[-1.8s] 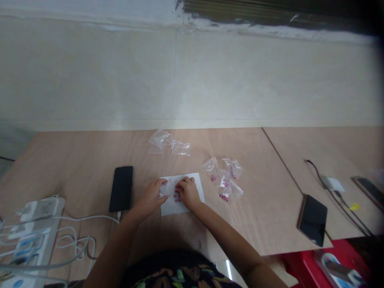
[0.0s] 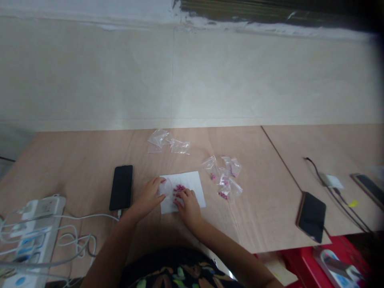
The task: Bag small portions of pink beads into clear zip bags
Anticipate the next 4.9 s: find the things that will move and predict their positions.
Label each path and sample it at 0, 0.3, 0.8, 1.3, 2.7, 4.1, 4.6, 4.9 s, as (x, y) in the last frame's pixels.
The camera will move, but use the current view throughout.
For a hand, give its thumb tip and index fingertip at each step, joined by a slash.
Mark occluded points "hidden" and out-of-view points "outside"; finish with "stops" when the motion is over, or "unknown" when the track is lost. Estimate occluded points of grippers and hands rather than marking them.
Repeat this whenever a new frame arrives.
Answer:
small clear zip bag: (166, 187) (166, 189) (166, 189) (167, 190) (168, 190) (175, 191) stops
left hand: (165, 195)/(167, 183) (165, 197)/(168, 185) (166, 197)/(168, 185) (167, 198)/(169, 185) (168, 198)/(170, 185) (172, 190)/(173, 193) (172, 189)/(172, 192) (171, 190)/(170, 194)
right hand: (177, 199)/(175, 196) (179, 194)/(177, 194) (187, 226)/(181, 218) (184, 242)/(183, 246) (181, 240)/(180, 241) (182, 188)/(182, 189) stops

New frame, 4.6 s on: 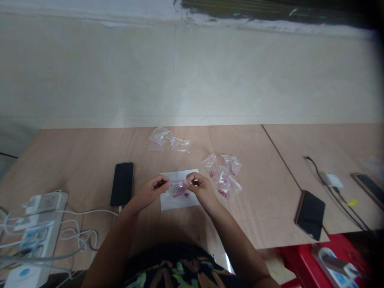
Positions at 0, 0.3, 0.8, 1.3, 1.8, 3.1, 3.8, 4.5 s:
small clear zip bag: (178, 188) (175, 189) (179, 188) (216, 174) (246, 168) stops
small clear zip bag: (181, 145) (181, 145) (181, 145) (181, 145) (177, 143) (174, 190) (176, 198) (174, 193)
left hand: (171, 185)/(171, 188) (170, 186)/(170, 191) (172, 187)/(171, 193) (167, 185)/(167, 189) (166, 187)/(166, 192) (175, 193)/(179, 192) (172, 196)/(170, 201) (176, 206)/(180, 186)
right hand: (183, 182)/(186, 186) (182, 182)/(184, 186) (185, 183)/(188, 187) (222, 163)/(220, 166) (186, 151)/(183, 146) (177, 187)/(174, 189) (179, 195)/(183, 200) (181, 191)/(183, 197)

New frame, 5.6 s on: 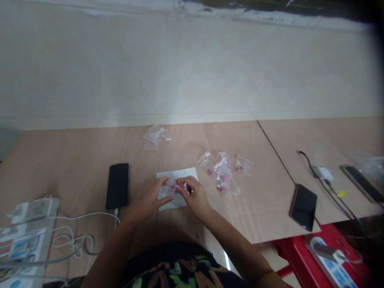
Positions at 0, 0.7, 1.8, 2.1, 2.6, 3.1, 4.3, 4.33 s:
right hand: (179, 187)/(177, 184) (186, 188)/(186, 188) (186, 192)/(183, 190) (183, 190)/(181, 189) (186, 186)/(185, 187) (185, 187)/(184, 186) (184, 192)/(182, 192) (185, 192)/(182, 192)

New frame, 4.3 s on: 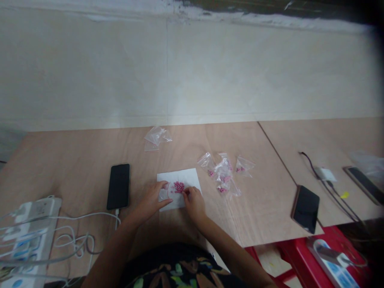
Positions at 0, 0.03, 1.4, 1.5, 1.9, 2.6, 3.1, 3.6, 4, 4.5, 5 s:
small clear zip bag: (166, 192) (166, 192) (166, 189) (167, 190) (173, 190) (173, 194) (175, 194) stops
left hand: (171, 200)/(169, 184) (171, 200)/(169, 184) (172, 195)/(165, 183) (173, 197)/(167, 183) (165, 189)/(166, 191) (168, 189)/(169, 195) (174, 191)/(173, 197) (170, 191)/(168, 197) (173, 190)/(170, 197) (176, 191)/(174, 198) (168, 189)/(165, 195)
right hand: (185, 193)/(183, 193) (185, 193)/(183, 193) (171, 194)/(173, 191) (173, 191)/(174, 191) (183, 185)/(181, 188) (180, 188)/(179, 188) (177, 188)/(179, 191) (178, 186)/(181, 188) (178, 187)/(180, 189) (176, 189)/(179, 191) (183, 186)/(184, 189)

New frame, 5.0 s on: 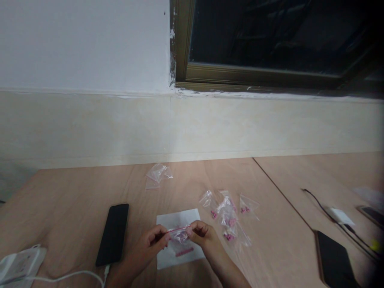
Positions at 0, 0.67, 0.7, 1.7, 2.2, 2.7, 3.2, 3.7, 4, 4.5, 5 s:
small clear zip bag: (181, 242) (178, 240) (178, 240) (229, 207) (233, 203) stops
small clear zip bag: (156, 174) (156, 174) (156, 174) (155, 174) (163, 211) (176, 278) (177, 274) (172, 251) (172, 253) (170, 261) (163, 245)
left hand: (171, 235)/(168, 244) (168, 234)/(165, 243) (168, 235)/(165, 243) (155, 183)/(158, 183) (167, 208)/(166, 209) (177, 275)/(173, 279) (175, 262)/(173, 274) (167, 256)/(177, 239) (168, 256)/(183, 246) (178, 279)/(184, 251) (170, 257)/(172, 232)
right hand: (187, 232)/(189, 236) (187, 231)/(187, 233) (187, 231)/(187, 233) (236, 197)/(239, 194) (183, 222)/(182, 225) (174, 265)/(178, 280) (177, 262)/(183, 268) (181, 261)/(181, 264) (180, 257)/(179, 261) (180, 255)/(182, 262) (191, 232)/(189, 231)

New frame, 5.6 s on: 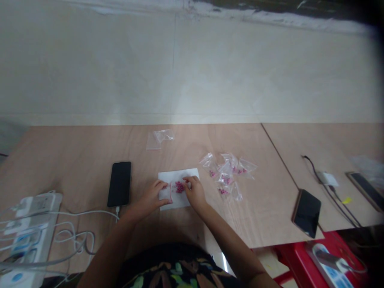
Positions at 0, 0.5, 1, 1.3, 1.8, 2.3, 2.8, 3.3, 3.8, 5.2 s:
left hand: (172, 202)/(171, 189) (172, 202)/(171, 190) (173, 201)/(171, 190) (172, 200)/(170, 190) (172, 201)/(170, 190) (170, 201)/(168, 190) (172, 199)/(170, 190) (170, 199)/(168, 190) (170, 198)/(167, 189) (172, 193)/(169, 185)
right hand: (186, 184)/(183, 181) (184, 184)/(183, 184) (179, 185)/(178, 186) (187, 186)/(182, 183) (184, 184)/(183, 185) (180, 182)/(177, 184) (176, 184)/(176, 184) (181, 182)/(180, 184) (178, 183)/(177, 183) (174, 190)/(175, 183)

